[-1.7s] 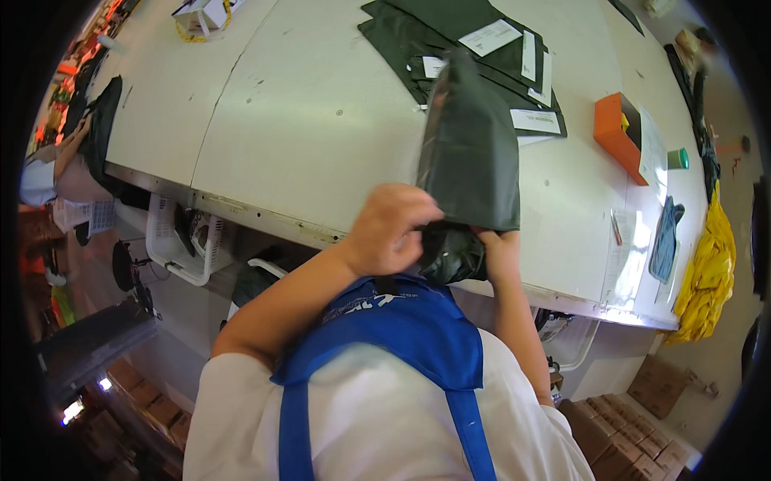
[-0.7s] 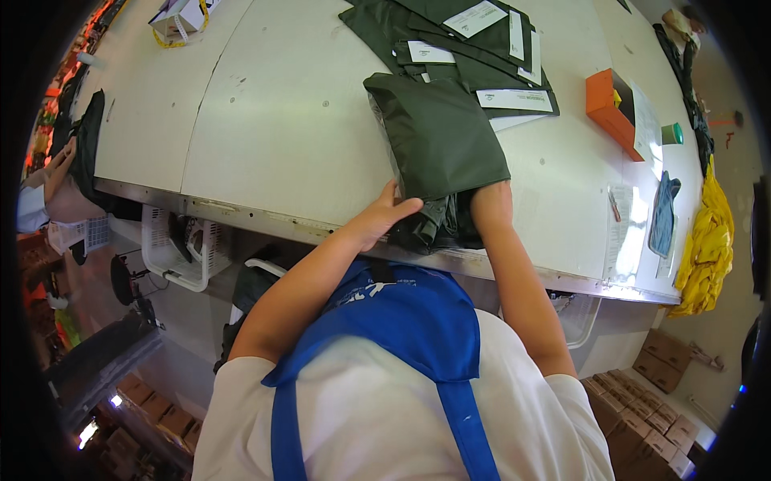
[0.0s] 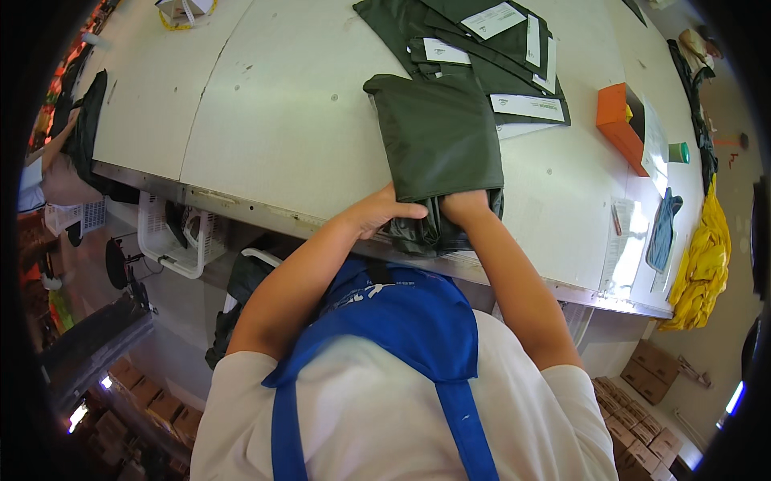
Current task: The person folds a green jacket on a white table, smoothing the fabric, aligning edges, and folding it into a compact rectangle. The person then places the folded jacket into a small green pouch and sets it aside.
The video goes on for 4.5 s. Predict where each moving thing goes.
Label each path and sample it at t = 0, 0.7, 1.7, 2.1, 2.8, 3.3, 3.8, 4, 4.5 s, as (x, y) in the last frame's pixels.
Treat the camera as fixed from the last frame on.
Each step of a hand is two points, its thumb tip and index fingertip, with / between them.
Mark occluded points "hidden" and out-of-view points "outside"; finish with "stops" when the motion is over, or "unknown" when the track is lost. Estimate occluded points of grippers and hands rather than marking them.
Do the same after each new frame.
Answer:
green pouch with printed clear front: (438, 135) (426, 146) (422, 121) (404, 124) (388, 117) (419, 116) (415, 126) (413, 126) (427, 176)
dark green jacket: (434, 224) (430, 236) (427, 189) (446, 173) (439, 173) (412, 183) (394, 206) (408, 210) (416, 264)
left hand: (418, 217)/(422, 180) (408, 216)/(387, 176) (415, 220)/(370, 168) (422, 199)/(392, 143) (402, 202)/(422, 191) (418, 214)/(424, 202) (307, 213)/(313, 207) (355, 184)/(358, 179) (382, 258)/(369, 218)
right hand: (437, 183)/(437, 159) (429, 172)/(436, 144) (450, 184)/(442, 173) (451, 164)/(440, 159) (447, 158)/(440, 162) (439, 180)/(435, 164) (432, 207)/(446, 172) (457, 189)/(475, 174) (452, 243)/(465, 223)

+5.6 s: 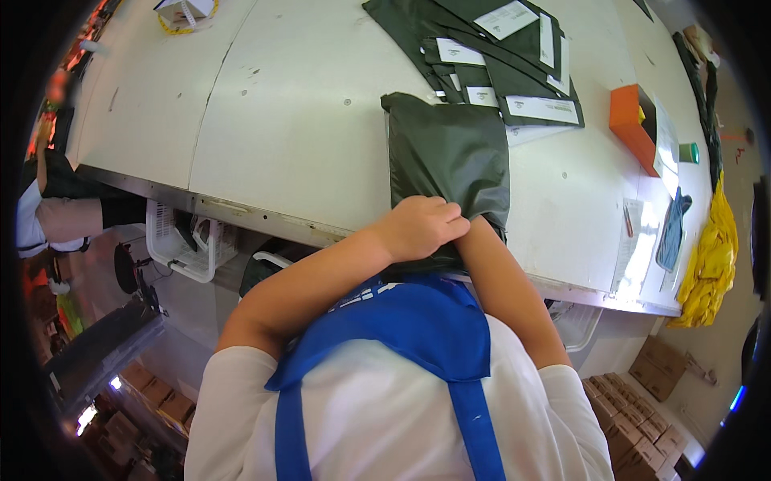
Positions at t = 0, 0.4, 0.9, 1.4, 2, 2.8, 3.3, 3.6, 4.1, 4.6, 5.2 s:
green pouch with printed clear front: (448, 162) (442, 154) (422, 154) (405, 147) (416, 160) (428, 141) (421, 139) (420, 147) (424, 160) (484, 233) (493, 255)
dark green jacket: (436, 260) (420, 246) (419, 249) (425, 242) (431, 256) (414, 230) (416, 231) (409, 238) (417, 250) (448, 186) (476, 214)
left hand: (452, 230)/(455, 230) (404, 207)/(390, 183) (410, 243)/(415, 214) (404, 224)/(418, 186) (475, 221)/(479, 218) (397, 221)/(403, 193) (389, 226)/(391, 192) (384, 230)/(384, 196) (374, 239)/(373, 202) (426, 185)/(419, 169) (467, 228)/(467, 200)
right hand: (428, 194)/(437, 177) (416, 165)/(425, 145) (392, 154)/(401, 136) (406, 168)/(417, 151) (436, 184)/(446, 166) (397, 134)/(409, 120) (417, 154)/(428, 139) (413, 183)/(424, 165) (465, 212)/(472, 205) (485, 207)/(495, 183) (505, 192)/(507, 179)

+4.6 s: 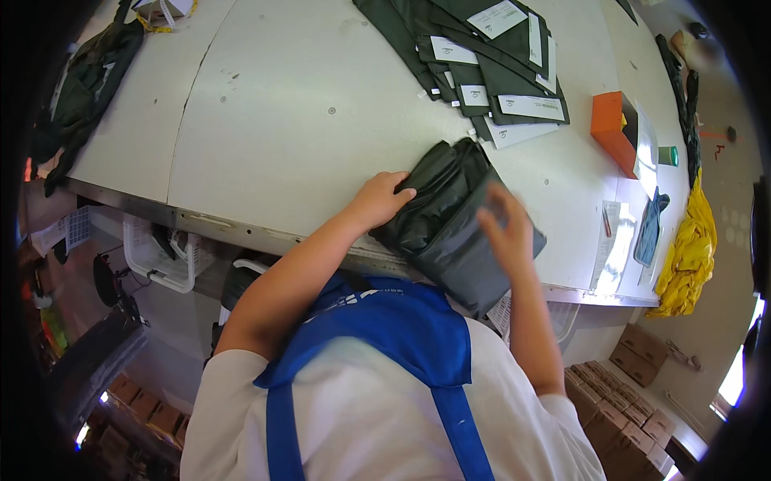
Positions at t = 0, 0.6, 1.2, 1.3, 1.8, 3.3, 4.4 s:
green pouch with printed clear front: (472, 240) (480, 261) (488, 260) (488, 261) (491, 261) (495, 271) (490, 259)
dark green jacket: (436, 195) (462, 221) (472, 221) (471, 228) (473, 228) (475, 235) (459, 232)
left hand: (413, 193)/(405, 176) (455, 236)/(453, 207) (467, 231)/(461, 201) (472, 224)/(465, 200) (473, 240)/(465, 202) (461, 214)/(465, 204) (460, 198)/(459, 192)
right hand: (474, 216)/(484, 192) (490, 199)/(492, 185) (506, 212)/(506, 198) (503, 210)/(503, 189) (498, 219)/(500, 196) (508, 230)/(506, 207) (476, 207)/(479, 200)

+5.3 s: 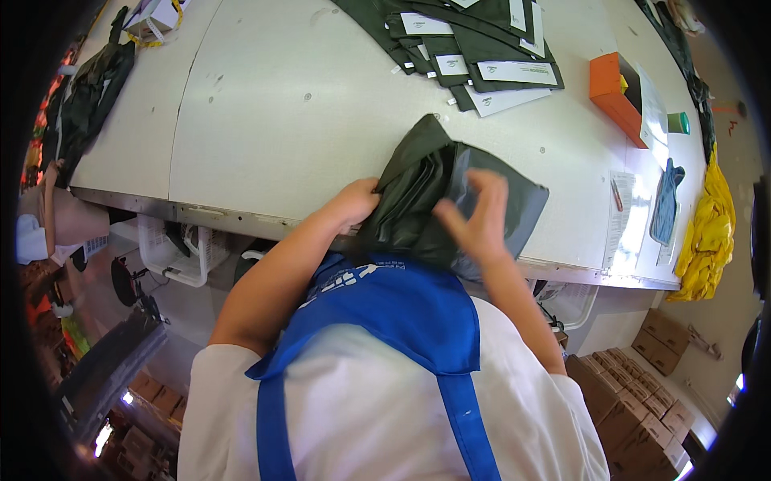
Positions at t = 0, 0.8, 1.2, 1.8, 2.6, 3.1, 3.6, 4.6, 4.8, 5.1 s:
green pouch with printed clear front: (472, 202) (487, 187) (487, 188) (469, 185) (474, 181) (471, 191) (468, 196) (465, 183) (465, 181) (460, 179)
dark green jacket: (412, 204) (450, 170) (459, 158) (444, 161) hidden hidden hidden hidden hidden hidden
left hand: (385, 197)/(393, 190) (409, 201)/(413, 197) (409, 199)/(411, 200) (396, 205)/(393, 184) (417, 178)/(413, 168) (432, 182)/(425, 178) (432, 182)/(427, 181) (405, 230)/(416, 190) (392, 235)/(410, 198) (390, 236)/(408, 199)
right hand: (436, 210)/(459, 173) (447, 191)/(459, 172) (440, 211)/(427, 192) (408, 226)/(407, 215) (406, 214)/(419, 161) (443, 193)/(452, 169) (404, 245)/(404, 236) (422, 193)/(424, 189) (434, 172)/(437, 168) (470, 120)/(476, 121)

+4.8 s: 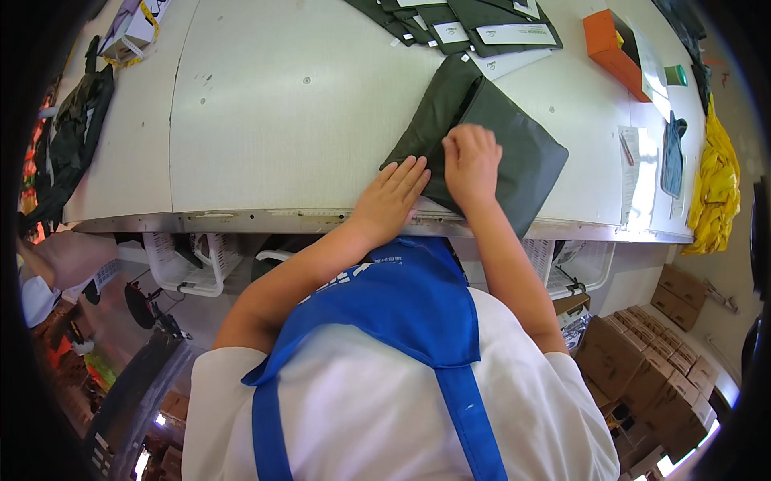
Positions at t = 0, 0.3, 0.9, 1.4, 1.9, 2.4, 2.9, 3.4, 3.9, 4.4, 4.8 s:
green pouch with printed clear front: (482, 147) (475, 146) (588, 265) (620, 320) hidden hidden hidden hidden hidden hidden hidden
dark green jacket: hidden hidden hidden hidden hidden (304, 297) (289, 317) (255, 329) (519, 246) outside (412, 5)
left hand: (413, 211)/(428, 171) (411, 212)/(426, 171) (546, 322)/(575, 277) (539, 307)/(547, 287) (419, 295)/(414, 280) (349, 298)/(328, 300) (324, 319)/(321, 318) (317, 340)/(280, 353) (281, 218)/(281, 201) unknown
right hand: (450, 141)/(452, 137) (478, 86)/(483, 86) (560, 299)/(595, 284) (625, 336)/(628, 330) (566, 269)/(568, 265) (474, 277)/(473, 268) (403, 315)/(393, 285) (195, 391)/(155, 336) unknown

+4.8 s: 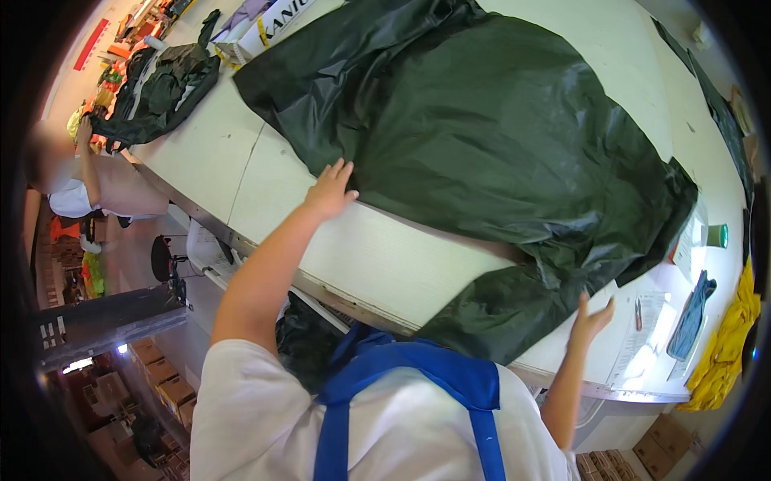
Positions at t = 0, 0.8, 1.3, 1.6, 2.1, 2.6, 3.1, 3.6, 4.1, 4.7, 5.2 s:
dark green jacket: (482, 138) (397, 126) (412, 177) (443, 198) (446, 214) (463, 219) (438, 212) (389, 205) (395, 186) (417, 169) (411, 190)
left hand: (359, 187)/(352, 160) (255, 103)/(256, 106) (191, 152)/(186, 149) (344, 227)/(359, 202) (442, 349)/(475, 344) (457, 338)/(474, 330) (365, 242)/(378, 240) (305, 222)/(296, 209) (272, 172)/(269, 165) (385, 51)/(403, 34) (266, 123)/(275, 113)
right hand: (587, 294)/(616, 297) (639, 364)/(634, 354) (547, 403)/(543, 405) (502, 415)/(501, 410) (422, 425)/(418, 429) (435, 353)/(429, 312) (577, 327)/(579, 314) (523, 290)/(533, 271) (474, 285)/(483, 264) (617, 207)/(624, 180) (577, 319)/(582, 296)

